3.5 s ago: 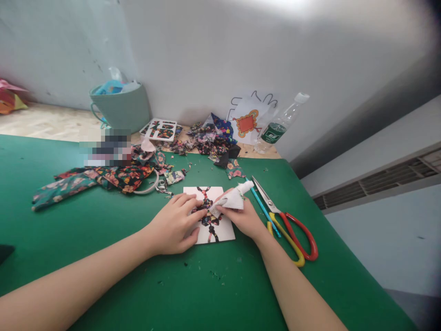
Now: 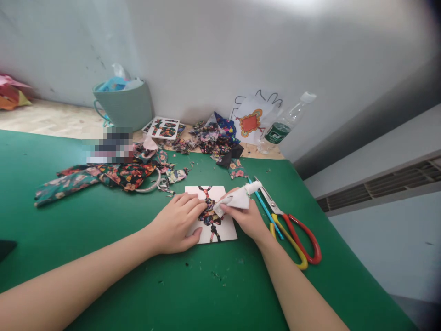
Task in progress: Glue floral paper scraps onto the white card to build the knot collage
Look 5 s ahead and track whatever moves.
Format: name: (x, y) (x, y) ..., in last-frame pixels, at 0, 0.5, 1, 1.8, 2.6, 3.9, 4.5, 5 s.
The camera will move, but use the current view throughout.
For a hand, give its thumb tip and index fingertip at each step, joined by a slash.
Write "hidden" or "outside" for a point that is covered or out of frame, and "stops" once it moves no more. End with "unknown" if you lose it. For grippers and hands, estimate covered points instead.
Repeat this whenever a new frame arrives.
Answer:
left hand: (201, 229)/(210, 208) (198, 227)/(213, 214) (199, 227)/(213, 213) (199, 227)/(213, 213) (198, 234)/(210, 206) (202, 232)/(209, 213) (206, 239)/(211, 214) (201, 227)/(210, 203)
right hand: (222, 205)/(224, 201) (222, 204)/(223, 202) (222, 205)/(224, 202) (221, 205)/(222, 202) (226, 200)/(227, 196) (223, 205)/(233, 204) (223, 205)/(232, 204) (222, 206)/(229, 203)

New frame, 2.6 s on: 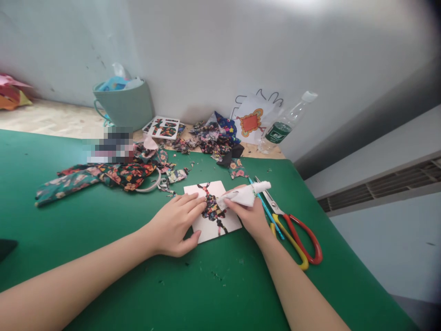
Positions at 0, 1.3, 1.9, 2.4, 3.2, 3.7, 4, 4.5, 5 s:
white glue tube: (243, 196) (240, 199) (240, 200) (239, 200) (237, 202) (235, 205) (239, 199) (235, 203) (234, 203)
left hand: (198, 234)/(210, 205) (202, 231)/(209, 212) (206, 239)/(211, 214) (201, 226)/(210, 202) (201, 231)/(211, 207) stops
right hand: (226, 200)/(227, 196) (223, 204)/(233, 204) (223, 205)/(232, 203) (222, 206)/(229, 203) (222, 208)/(225, 204) stops

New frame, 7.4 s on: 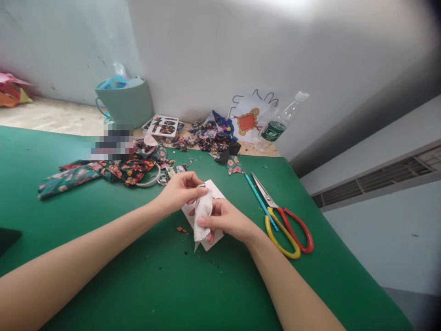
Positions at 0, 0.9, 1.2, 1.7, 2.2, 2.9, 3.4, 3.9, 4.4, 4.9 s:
white glue tube: (203, 213) (240, 180) (240, 180) (236, 181) stops
left hand: (209, 190)/(200, 188) (202, 215)/(208, 186) (198, 212)/(208, 189) (201, 215)/(209, 195) (199, 214)/(208, 190) (200, 214)/(210, 201) (199, 213)/(211, 204) stops
right hand: (199, 221)/(192, 219) (226, 187)/(226, 184) (223, 186)/(225, 186) (219, 188)/(223, 188) (220, 189)/(224, 188) (220, 189)/(225, 190) (219, 191)/(223, 191) stops

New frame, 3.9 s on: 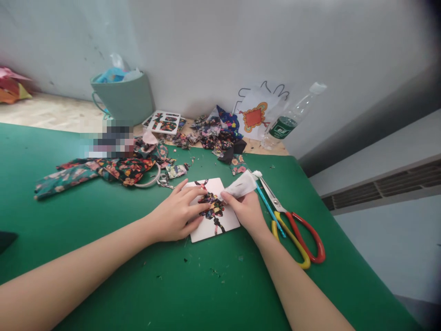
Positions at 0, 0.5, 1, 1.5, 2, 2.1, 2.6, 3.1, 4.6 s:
white glue tube: (241, 186) (238, 186) (238, 185) (238, 186) (237, 187) (236, 187) (234, 188) (241, 184) (227, 215)
left hand: (200, 216)/(212, 207) (200, 216)/(214, 208) (201, 217)/(213, 208) (200, 216)/(212, 208) (200, 217)/(208, 203) (200, 217)/(208, 202) (201, 217)/(208, 199) (201, 218)/(210, 192) (205, 227)/(209, 192)
right hand: (222, 192)/(224, 194) (221, 194)/(222, 194) (221, 193)/(223, 194) (221, 194)/(223, 195) (219, 196)/(222, 196) (218, 196)/(221, 196) (217, 197)/(219, 196) (223, 193)/(226, 193) (221, 200)/(217, 202)

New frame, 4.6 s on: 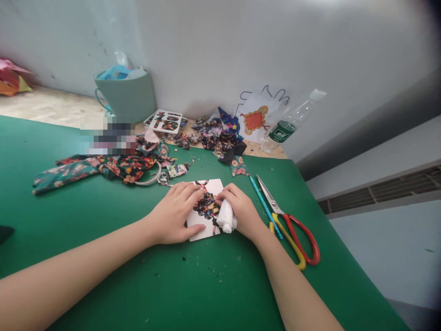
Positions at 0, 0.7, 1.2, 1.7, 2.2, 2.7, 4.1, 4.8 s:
white glue tube: (226, 215) (225, 215) (225, 214) (222, 215) (224, 213) (259, 183) (238, 192) (239, 192)
left hand: (205, 227)/(210, 192) (204, 226)/(208, 192) (205, 227)/(207, 194) (205, 227)/(207, 194) (205, 227)/(207, 194) (200, 226)/(213, 196) (201, 218)/(215, 205) (200, 220)/(213, 201)
right hand: (221, 201)/(216, 202) (220, 202)/(216, 201) (223, 203)/(219, 202) (222, 205)/(217, 202) (222, 204)/(217, 201) (245, 182)/(239, 180) (223, 196)/(226, 200) (225, 196)/(227, 198)

